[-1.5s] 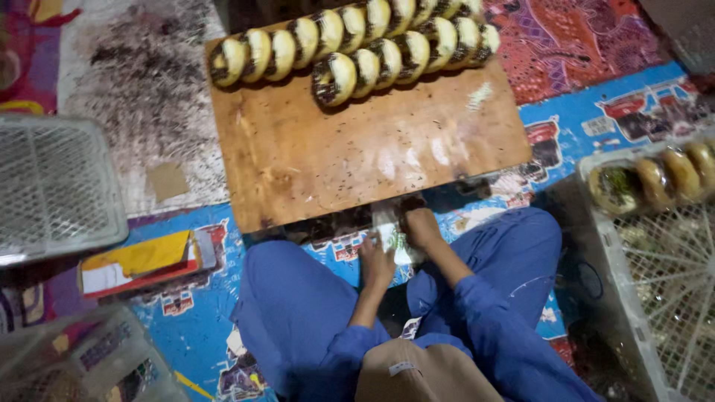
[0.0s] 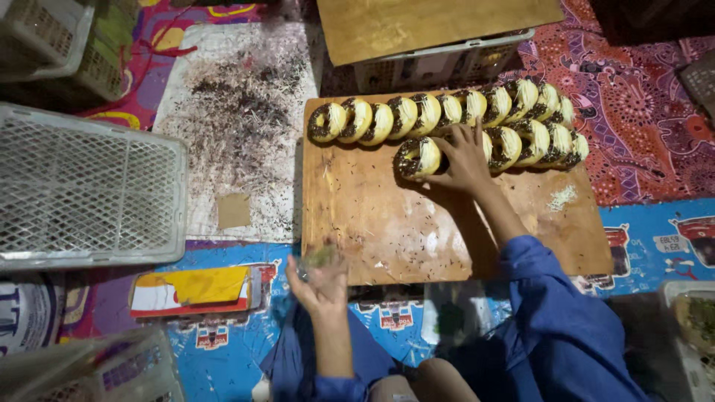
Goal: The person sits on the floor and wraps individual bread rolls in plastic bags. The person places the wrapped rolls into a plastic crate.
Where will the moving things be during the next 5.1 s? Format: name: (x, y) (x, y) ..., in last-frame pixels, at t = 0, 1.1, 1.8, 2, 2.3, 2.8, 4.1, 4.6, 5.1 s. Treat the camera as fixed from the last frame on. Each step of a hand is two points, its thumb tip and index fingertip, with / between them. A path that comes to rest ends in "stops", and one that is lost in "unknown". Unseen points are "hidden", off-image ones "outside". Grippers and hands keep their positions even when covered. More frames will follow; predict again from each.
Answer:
ring bread roll with chocolate sprinkles: (418, 159) (458, 324) outside outside outside (414, 338) (355, 350) (403, 292) (404, 296)
clear plastic bag with green logo: (321, 266) (469, 346) outside outside outside (425, 350) (359, 355) (404, 292) (404, 296)
clear plastic bag with green logo: hidden hidden hidden hidden hidden hidden (455, 319) (447, 312) (507, 311)
left hand: (288, 257)/(309, 245) (444, 332)/(458, 285) (479, 389)/(469, 381) (480, 393)/(482, 394) outside/(453, 398) (432, 390)/(391, 348) (337, 371)/(336, 377) (388, 296)/(369, 286) (533, 384)/(535, 351)
right hand: (417, 181)/(435, 135) (456, 367)/(500, 331) (490, 393)/(487, 382) outside/(507, 399) outside (444, 389)/(449, 353) (385, 356)/(388, 362) (452, 302)/(456, 299) (495, 339)/(496, 304)

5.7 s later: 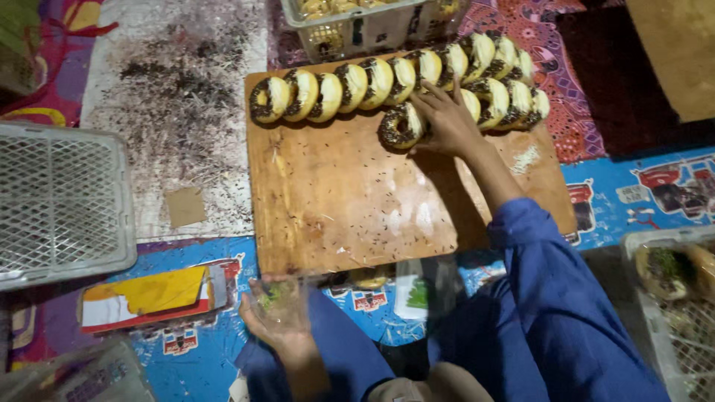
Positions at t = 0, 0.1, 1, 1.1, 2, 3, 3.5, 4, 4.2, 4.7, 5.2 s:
ring bread roll with chocolate sprinkles: (402, 126) (397, 128) (282, 188) (285, 188) (343, 218) (362, 354) outside outside outside (407, 393) (363, 392)
clear plastic bag with green logo: (277, 299) (277, 289) (278, 291) (271, 296) (276, 304) (356, 355) outside outside outside (403, 393) (363, 388)
left hand: (243, 298)/(253, 287) (242, 285)/(254, 271) (252, 283)/(263, 264) (245, 290)/(256, 271) (247, 297)/(261, 274) (330, 320)/(326, 273) (423, 365)/(423, 347) (414, 375)/(420, 366) (400, 366)/(411, 352) outside/(327, 376) (318, 319)/(324, 322)
right hand: (413, 154)/(411, 91) (410, 147)/(407, 104) (287, 209)/(280, 161) (289, 208)/(288, 166) (335, 223)/(368, 173) (385, 351)/(402, 303) (423, 372)/(415, 355) outside/(433, 385) (467, 305)/(472, 296) (390, 357)/(399, 325) (388, 302)/(379, 299)

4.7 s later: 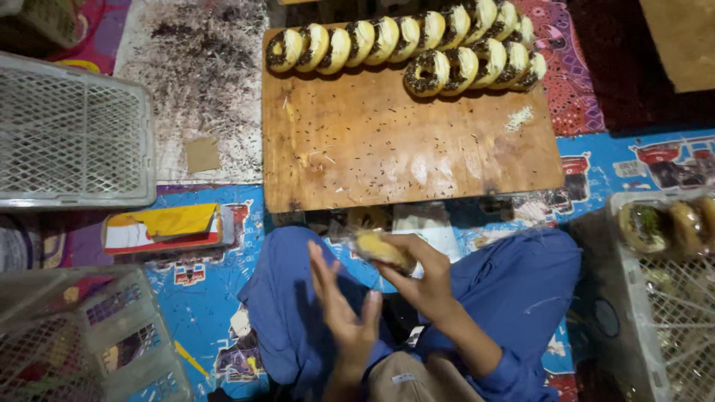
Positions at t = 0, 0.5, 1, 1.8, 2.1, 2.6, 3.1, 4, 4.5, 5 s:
ring bread roll with chocolate sprinkles: (383, 250) (351, 272) (327, 258) (369, 212) stops
ring bread roll with chocolate sprinkles: (427, 73) (427, 73) (427, 73) (427, 73) (427, 73) (427, 73) (402, 129) (399, 232) (395, 236) (388, 215)
clear plastic bag with green logo: (380, 249) (351, 268) (329, 262) (369, 212) stops
clear plastic bag with green logo: (425, 229) (425, 229) (425, 229) (416, 232) (430, 225) (336, 154) (309, 137) (390, 241) (396, 232) (451, 230)
left hand: (367, 292)/(320, 261) (318, 237)/(323, 241) (307, 272)/(302, 282) (401, 233)/(396, 224) (448, 244)/(455, 234) (310, 182)/(319, 176) (280, 176)/(306, 157) (339, 223)/(338, 193) (336, 211)/(352, 185) (400, 250)/(405, 190)
right hand: (379, 265)/(389, 238) (383, 230)/(375, 229) (368, 271)/(369, 271) (421, 230)/(423, 224) (440, 253)/(435, 242) (402, 204)/(388, 187) (405, 141)/(411, 101) (400, 252)/(421, 208) (393, 263)/(435, 221) (392, 255)/(434, 222)

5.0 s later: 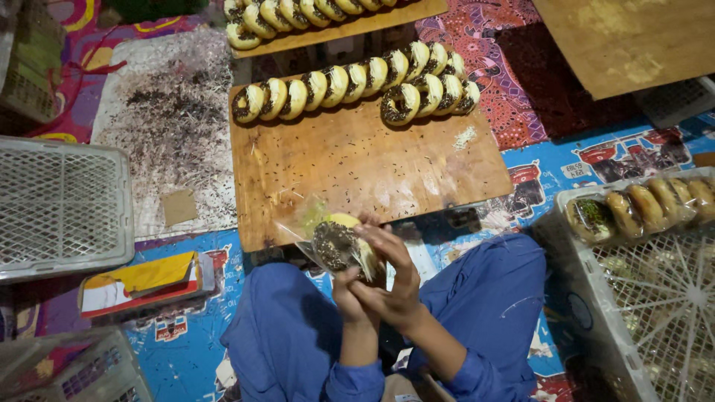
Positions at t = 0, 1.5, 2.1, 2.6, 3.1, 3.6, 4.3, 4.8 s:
ring bread roll with chocolate sprinkles: (342, 243) (410, 328) (399, 321) (359, 259) (344, 301) (301, 300) (341, 250) (335, 245)
clear plastic bag with green logo: (321, 229) (412, 323) (406, 319) (356, 258) (344, 296) (303, 303) (341, 250) (335, 245)
left hand: (357, 274)/(359, 220) (404, 293)/(409, 279) (381, 308)/(388, 305) (373, 305)/(321, 269) (312, 275)/(315, 284) (278, 312)/(277, 322) (337, 250)/(325, 251) (375, 254)/(345, 240)
right hand: (350, 279)/(377, 243) (397, 285)/(391, 269) (420, 289)/(414, 276) (365, 287)/(371, 255) (363, 258)/(360, 268) (329, 303)/(326, 308) (393, 269)/(390, 261) (397, 258)/(399, 253)

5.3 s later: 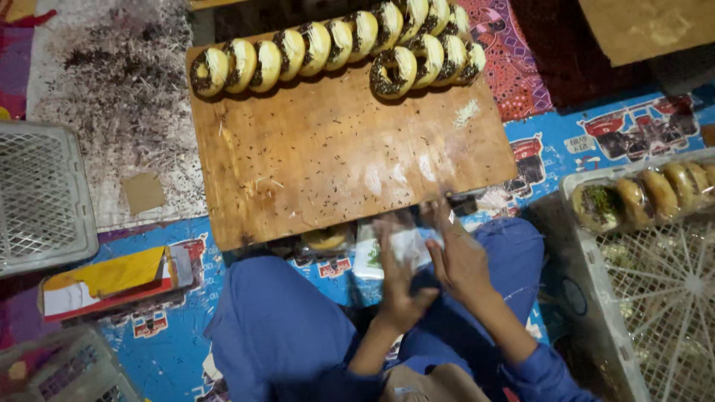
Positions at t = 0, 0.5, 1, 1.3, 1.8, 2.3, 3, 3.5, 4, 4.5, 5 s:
ring bread roll with chocolate sprinkles: (393, 73) (387, 74) (368, 213) (353, 247) (352, 277) (343, 250) (411, 341) (412, 325) (343, 271) (350, 316) (295, 310)
clear plastic bag with green logo: (407, 240) (259, 220) (280, 210) (316, 241) (303, 302) (333, 271) (415, 362) (414, 337) (337, 283) (346, 316) (296, 314)
left hand: (424, 286)/(403, 238) (234, 229)/(249, 217) (260, 221)/(280, 201) (292, 242)/(305, 211) (306, 284)/(302, 224) (339, 259)/(353, 225) (396, 309)/(398, 299) (380, 310)/(387, 304) (349, 332)/(313, 295) (303, 286)/(311, 287) (279, 323)/(276, 330)
right hand: (419, 249)/(424, 207) (386, 113)/(389, 55) (365, 241)/(378, 184) (349, 280)/(363, 229) (353, 305)/(367, 256) (366, 284)/(371, 245) (386, 304)/(382, 281) (411, 295)/(403, 279) (364, 306)/(365, 276) (358, 265)/(351, 274) (324, 305)/(333, 306)

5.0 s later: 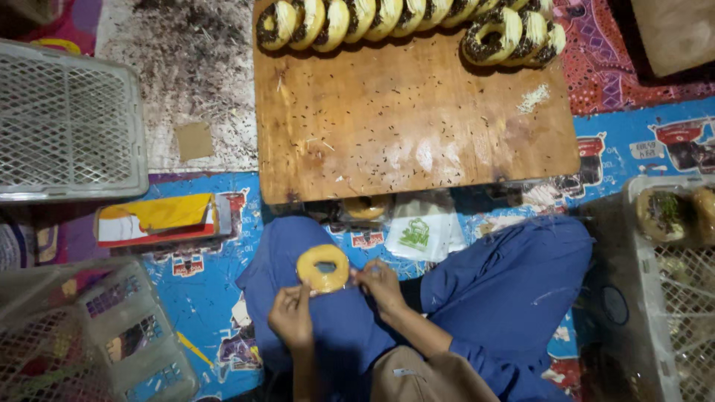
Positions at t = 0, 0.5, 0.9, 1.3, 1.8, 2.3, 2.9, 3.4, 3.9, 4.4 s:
ring bread roll with chocolate sprinkles: hidden hidden (336, 244) (332, 311) outside (695, 272) outside (687, 285) stops
ring bread roll with chocolate sprinkles: hidden hidden (336, 263) (345, 325) outside outside outside stops
ring bread roll with chocolate sprinkles: (363, 207) (350, 247) (339, 281) (366, 338) outside outside outside stops
ring bread roll with chocolate sprinkles: (323, 268) (363, 209) (335, 301) (367, 348) outside outside outside outside hidden hidden
clear plastic bag with green logo: hidden hidden (336, 244) (332, 311) outside (695, 272) outside (687, 285) stops
clear plastic bag with green logo: hidden hidden (336, 263) (345, 325) outside outside outside stops
clear plastic bag with green logo: (363, 207) (350, 247) (339, 281) (366, 338) outside outside outside stops
clear plastic bag with green logo: (325, 271) (363, 209) (335, 301) (367, 348) outside outside outside outside hidden hidden
left hand: (308, 277)/(305, 283) (348, 197)/(332, 192) (369, 255)/(365, 233) (436, 296)/(428, 256) (593, 304)/(595, 257) (681, 275)/(667, 243) (700, 286)/(682, 238) (474, 280)/(475, 296) (330, 289)/(331, 311) (250, 268)/(211, 266)
right hand: (352, 268)/(360, 271) (378, 192)/(385, 191) (353, 312)/(364, 232) (366, 364)/(340, 307) (713, 318)/outside outside outside (546, 307)/(511, 262) (407, 280)/(377, 264) (431, 217)/(432, 216)

